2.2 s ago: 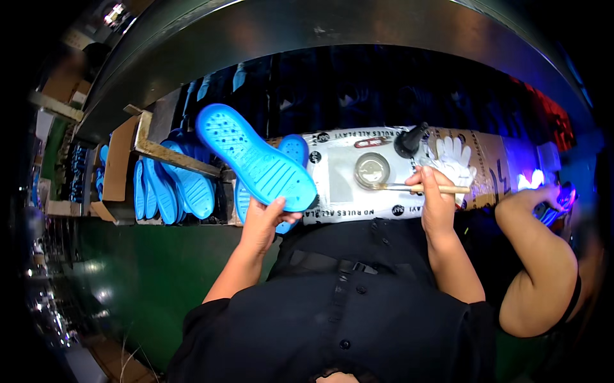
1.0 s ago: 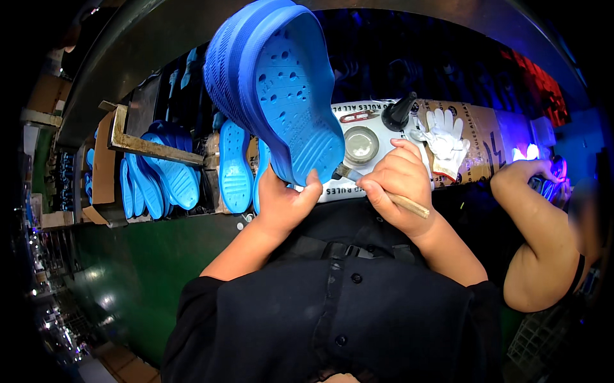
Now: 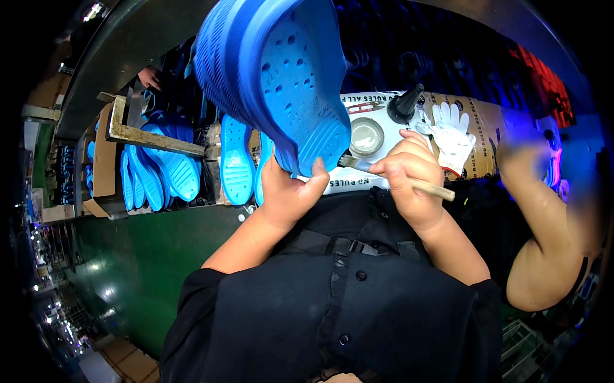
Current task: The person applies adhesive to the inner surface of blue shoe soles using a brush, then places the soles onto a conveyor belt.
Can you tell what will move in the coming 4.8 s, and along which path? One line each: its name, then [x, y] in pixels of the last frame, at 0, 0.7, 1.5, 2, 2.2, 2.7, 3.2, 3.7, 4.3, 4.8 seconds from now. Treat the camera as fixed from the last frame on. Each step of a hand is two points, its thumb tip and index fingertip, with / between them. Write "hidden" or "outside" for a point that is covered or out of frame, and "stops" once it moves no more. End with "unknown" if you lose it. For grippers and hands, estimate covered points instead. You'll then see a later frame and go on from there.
wooden-handled glue brush: [398, 178] [468, 188] [454, 180] [421, 150] [393, 141] [407, 140] [407, 170] [399, 176] [391, 182] [405, 184]
blue shoe sole: [293, 96] [460, 111] hidden hidden hidden hidden hidden hidden hidden hidden
blue shoe sole: [263, 165] [263, 165] [263, 165] [263, 165] [285, 152] [291, 133] [276, 80] [284, 80] [293, 93] [293, 133]
left hand: [319, 164]/[308, 140] [412, 194]/[416, 132] [304, 127]/[301, 105] [259, 172]/[250, 161] [262, 179]/[253, 170] [273, 168]/[281, 162] [317, 156]/[301, 132] [321, 161]/[306, 135] [325, 164]/[316, 144] [317, 164]/[310, 147]
right hand: [384, 164]/[383, 173] [458, 167]/[446, 176] [458, 167]/[443, 174] [417, 135]/[409, 143] [383, 133]/[383, 137] [402, 125]/[395, 135] [411, 150]/[395, 161] [389, 161]/[385, 168] [377, 174]/[379, 176] [375, 171]/[380, 177]

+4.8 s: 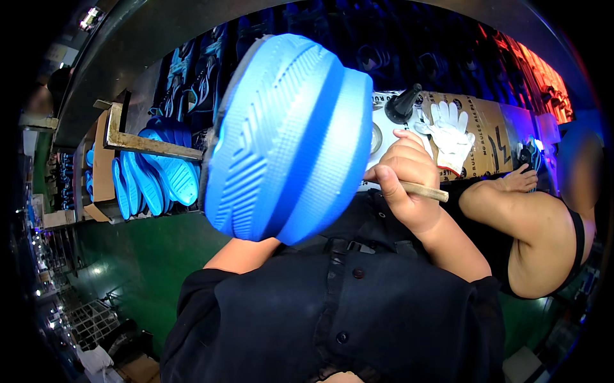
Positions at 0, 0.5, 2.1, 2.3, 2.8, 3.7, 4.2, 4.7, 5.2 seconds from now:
wooden-handled glue brush: [403, 187] [418, 184] [418, 167] [423, 170] [401, 176] [393, 184] [395, 184] [402, 189] [460, 192]
blue shoe sole: [288, 139] [259, 96] hidden hidden hidden hidden hidden hidden hidden
blue shoe sole: [239, 151] [239, 151] [239, 151] [238, 141] [265, 98] [280, 95] [267, 104] [274, 107] [533, 136]
left hand: [315, 167]/[306, 151] [317, 157]/[312, 135] [227, 179]/[230, 179] [247, 180]/[250, 171] [305, 162]/[293, 141] [320, 170]/[310, 144] [324, 165]/[315, 142] [324, 163]/[323, 142] [456, 199]/[449, 140]
right hand: [372, 174]/[377, 179] [411, 168]/[405, 180] [415, 153]/[402, 163] [425, 152]/[411, 164] [392, 159]/[387, 170] [377, 173]/[383, 176] [380, 172]/[383, 181] [389, 172]/[390, 182] [446, 168]/[439, 177]

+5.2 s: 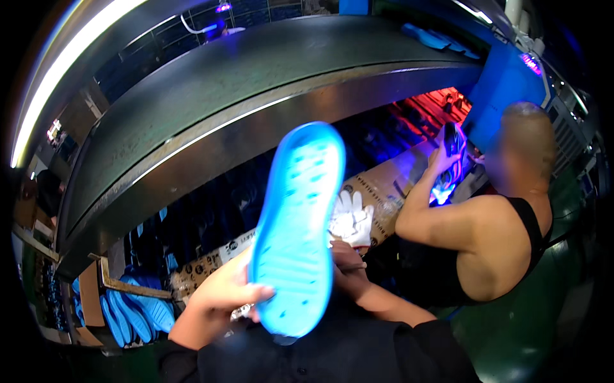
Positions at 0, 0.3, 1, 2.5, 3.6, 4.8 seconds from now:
wooden-handled glue brush: [343, 267] [354, 263] [233, 265] [177, 306] [222, 280] [286, 254]
blue shoe sole: [297, 230] [415, 49] hidden hidden hidden hidden
blue shoe sole: [153, 311] [153, 311] [153, 311] [152, 316] [196, 296] [192, 295]
blue shoe sole: [132, 318] [132, 318] [132, 318] [149, 336] [171, 304] [166, 304]
stack of blue shoe soles: [139, 319] [139, 319] [139, 319] [155, 336] [177, 305] [173, 306]
stack of blue shoe soles: [157, 308] [157, 308] [157, 308] [155, 319] [200, 298] [198, 308]
left hand: [272, 288]/[284, 249] [370, 61]/[375, 73] [153, 343]/[146, 341] [147, 334]/[155, 331] [178, 304]/[166, 300] [220, 321]/[213, 304]
right hand: [321, 257]/[321, 265] [346, 253]/[344, 262] [223, 257]/[217, 264] [168, 321]/[177, 294] [219, 294]/[233, 280] [278, 250]/[282, 253]

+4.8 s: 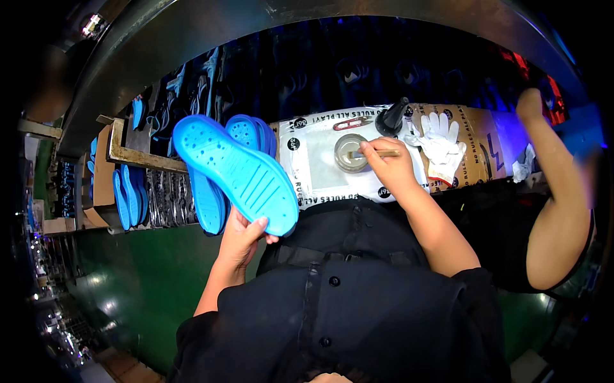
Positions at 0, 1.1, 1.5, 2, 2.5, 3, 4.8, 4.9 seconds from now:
wooden-handled glue brush: [372, 154] [366, 176] [366, 182] [361, 187] [366, 191] [358, 191] [407, 161] [400, 159]
blue shoe sole: [238, 176] [241, 110] [251, 109] [263, 108] [258, 121] [260, 131] hidden hidden
left hand: [263, 217]/[257, 192] [292, 171]/[267, 147] [295, 175]/[259, 143] [297, 180]/[275, 154] [295, 181]/[286, 159] [296, 183]/[287, 164] [197, 203]/[192, 197] [194, 203]/[190, 198]
right hand: [365, 146]/[366, 151] [359, 165]/[356, 169] [354, 172]/[358, 177] [353, 178]/[354, 182] [350, 185]/[354, 188] [344, 183]/[348, 187] [411, 154]/[400, 163] [399, 150]/[393, 157]

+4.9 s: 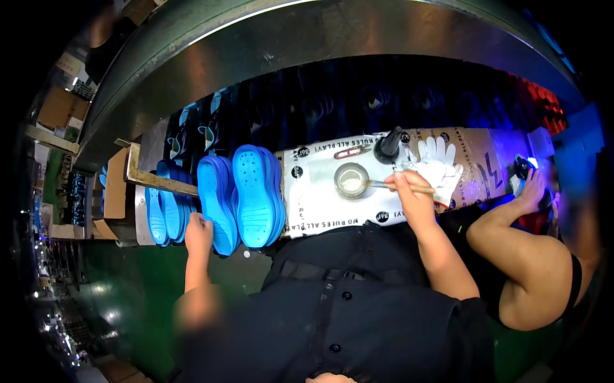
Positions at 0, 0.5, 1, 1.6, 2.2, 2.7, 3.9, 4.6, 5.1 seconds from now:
wooden-handled glue brush: [395, 186] [379, 179] [390, 182] [359, 218] [362, 219] [360, 223] [448, 217] [419, 201] [397, 186]
blue shoe sole: [216, 204] [217, 211] [247, 180] [278, 141] [284, 146] [292, 148] [533, 72] hidden hidden
left hand: [204, 223]/[199, 218] [207, 232]/[217, 221] [269, 214]/[254, 195] [299, 206]/[272, 179] [299, 212]/[267, 184] [303, 213]/[291, 191] [532, 64]/[524, 71] [246, 205]/[238, 187] [238, 212]/[231, 204]
right hand: [394, 177]/[389, 184] [368, 174]/[370, 178] [391, 167]/[381, 177] [348, 209]/[352, 213] [349, 211]/[354, 213] [347, 215]/[354, 220] [452, 201]/[438, 209] [420, 188]/[407, 196] [391, 174]/[386, 181]

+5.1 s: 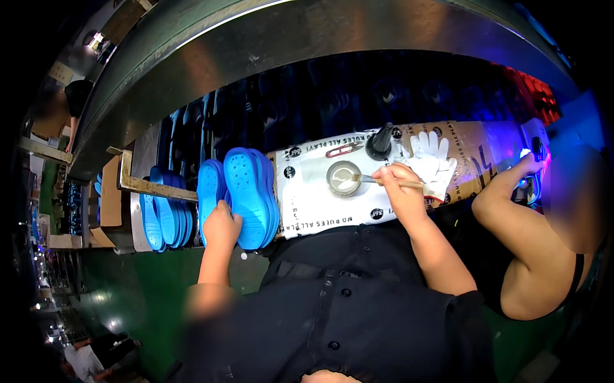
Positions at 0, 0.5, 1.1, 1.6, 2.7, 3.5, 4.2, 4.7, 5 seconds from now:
wooden-handled glue brush: [389, 182] [369, 176] [388, 182] [348, 224] [352, 227] [402, 210] [437, 213] [397, 199] [385, 183]
blue shoe sole: [248, 197] [246, 201] [236, 191] [247, 158] [250, 179] [239, 138] hidden hidden hidden
left hand: [232, 217]/[225, 209] [233, 221]/[225, 218] [262, 221]/[257, 202] [296, 211]/[280, 191] [298, 211]/[294, 197] [270, 205]/[250, 152] [473, 59]/[464, 43] [202, 232]/[193, 217] [201, 230]/[196, 230]
right hand: [382, 170]/[377, 177] [360, 172]/[361, 175] [394, 164]/[377, 177] [337, 217]/[339, 220] [339, 221]/[341, 222] [396, 194]/[387, 207] [440, 197]/[427, 206] [395, 186]/[383, 196] [380, 170]/[374, 180]

